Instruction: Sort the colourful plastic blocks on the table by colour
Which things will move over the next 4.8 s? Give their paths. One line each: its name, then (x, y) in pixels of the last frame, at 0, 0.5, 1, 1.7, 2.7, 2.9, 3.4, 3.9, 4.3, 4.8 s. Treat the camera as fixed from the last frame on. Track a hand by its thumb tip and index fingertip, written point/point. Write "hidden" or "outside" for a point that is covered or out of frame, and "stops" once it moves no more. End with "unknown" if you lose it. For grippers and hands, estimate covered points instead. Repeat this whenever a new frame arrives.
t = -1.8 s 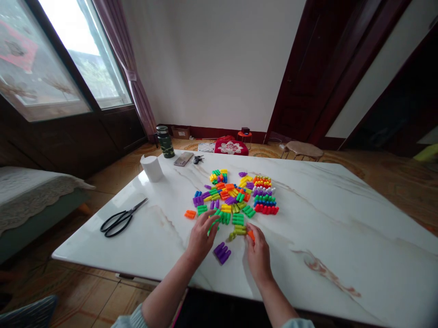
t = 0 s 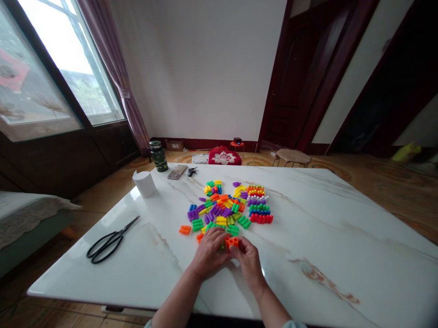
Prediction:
orange plastic block: (232, 242) (230, 239) (228, 235) (227, 230) stops
blue plastic block: hidden hidden hidden hidden hidden hidden (219, 196) (223, 211) (238, 239) (240, 239)
left hand: (234, 252)/(233, 237) (223, 243)/(229, 232) (220, 239)/(227, 227) (233, 207)/(231, 194) (221, 210)/(223, 203) (217, 206)/(220, 200) (221, 206)/(223, 198) (220, 209)/(220, 206) (233, 247)/(238, 237) (204, 218)/(203, 211)

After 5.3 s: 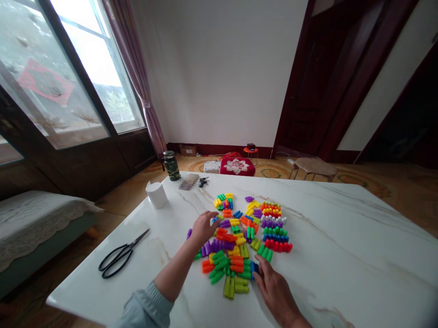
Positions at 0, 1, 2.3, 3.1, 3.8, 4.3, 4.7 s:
blue plastic block: hidden hidden hidden hidden (244, 281) (235, 270) (255, 293)
left hand: (219, 220)/(219, 215) (235, 211)/(235, 207) (238, 212)/(240, 211) (224, 229)/(225, 228) (241, 285)/(249, 278) (227, 271)/(236, 263) (240, 282)/(241, 264)
right hand: (257, 272)/(255, 257) (256, 271)/(252, 265) (257, 271)/(252, 269) (257, 270)/(253, 264) (249, 287)/(242, 275) (269, 270)/(267, 259) (256, 270)/(264, 251)

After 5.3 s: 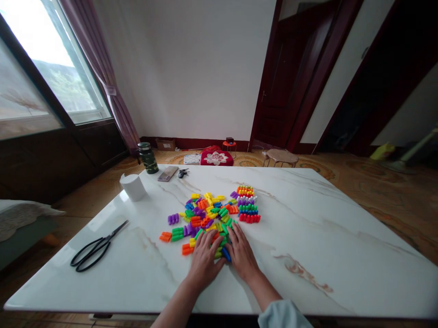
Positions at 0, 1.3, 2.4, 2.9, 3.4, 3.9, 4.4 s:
pile of colourful plastic blocks: (207, 217) (207, 217) (207, 217) (205, 223) (210, 217) (214, 213) (215, 215)
blue plastic block: (227, 254) hidden (225, 251) (226, 252) (225, 247) (218, 269) (218, 269)
left hand: (221, 255)/(224, 238) (218, 252)/(221, 237) (217, 251)/(221, 237) (207, 263)/(195, 229) (210, 253)/(213, 232) (207, 224)/(200, 209) (211, 229)/(205, 210)

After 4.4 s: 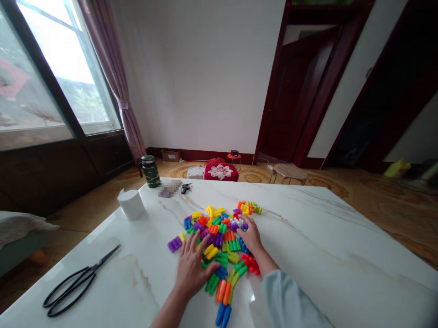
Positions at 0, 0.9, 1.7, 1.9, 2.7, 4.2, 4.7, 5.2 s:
pile of colourful plastic blocks: (220, 242) (219, 242) (216, 257) (214, 252) (172, 239) (166, 244) (174, 246) (201, 253)
blue plastic block: (223, 315) (223, 315) (223, 315) (223, 315) (221, 327) (203, 279) (201, 279) hidden
red plastic block: hidden (262, 289) (262, 289) (262, 289) (262, 289) (197, 266) (192, 274) hidden
left hand: (216, 262)/(209, 236) (215, 260)/(204, 233) (206, 251)/(198, 231) (215, 265)/(205, 237) outside/(238, 317) (196, 271)/(198, 245) (154, 214)/(158, 212) (188, 218)/(188, 215)
right hand: (239, 230)/(237, 216) (233, 208)/(239, 206) (246, 260)/(251, 242) (238, 262)/(246, 246) (268, 279)/(285, 265) (235, 258)/(236, 241) (198, 231)/(207, 218) (210, 236)/(211, 227)

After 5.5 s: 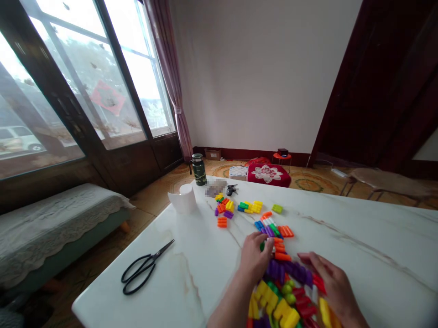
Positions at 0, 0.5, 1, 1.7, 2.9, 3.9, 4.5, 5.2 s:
pile of colourful plastic blocks: (277, 282) (274, 274) (272, 264) (276, 264) (281, 280) (290, 284) (288, 284) (284, 289)
left hand: (270, 238)/(271, 237) (233, 201)/(230, 199) (252, 203)/(253, 207) (296, 219)/(295, 220) (268, 249)/(262, 228) (278, 243)/(275, 228) (282, 248)/(278, 230) (283, 247)/(271, 218)
right hand: (310, 255)/(300, 257) (309, 249)/(302, 254) (323, 246)/(308, 252) (328, 247)/(313, 252) (308, 250)/(306, 237) (304, 236)/(306, 230) (292, 224)/(288, 215) (269, 230)/(262, 221)

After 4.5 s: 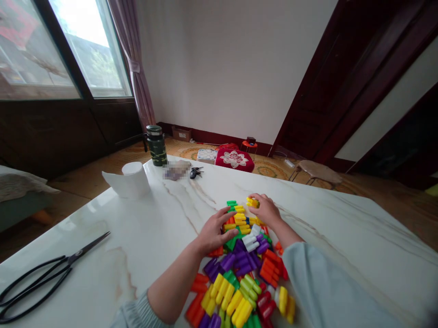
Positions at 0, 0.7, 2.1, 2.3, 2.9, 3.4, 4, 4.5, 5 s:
pile of colourful plastic blocks: (241, 262) (236, 268) (250, 317) (246, 327) (253, 296) (252, 272) (251, 272) (248, 282) (246, 276)
left hand: (239, 231)/(238, 213) (240, 230)/(233, 202) outside/(264, 268) outside outside (249, 271)/(259, 249) (247, 264)/(253, 239) (249, 298)/(244, 250) (250, 304)/(243, 253)
right hand: (252, 206)/(250, 198) (230, 213)/(225, 204) (280, 298)/(281, 256) outside outside (257, 258)/(249, 241) (264, 253)/(259, 236) (269, 238)/(268, 227) (246, 221)/(251, 215)

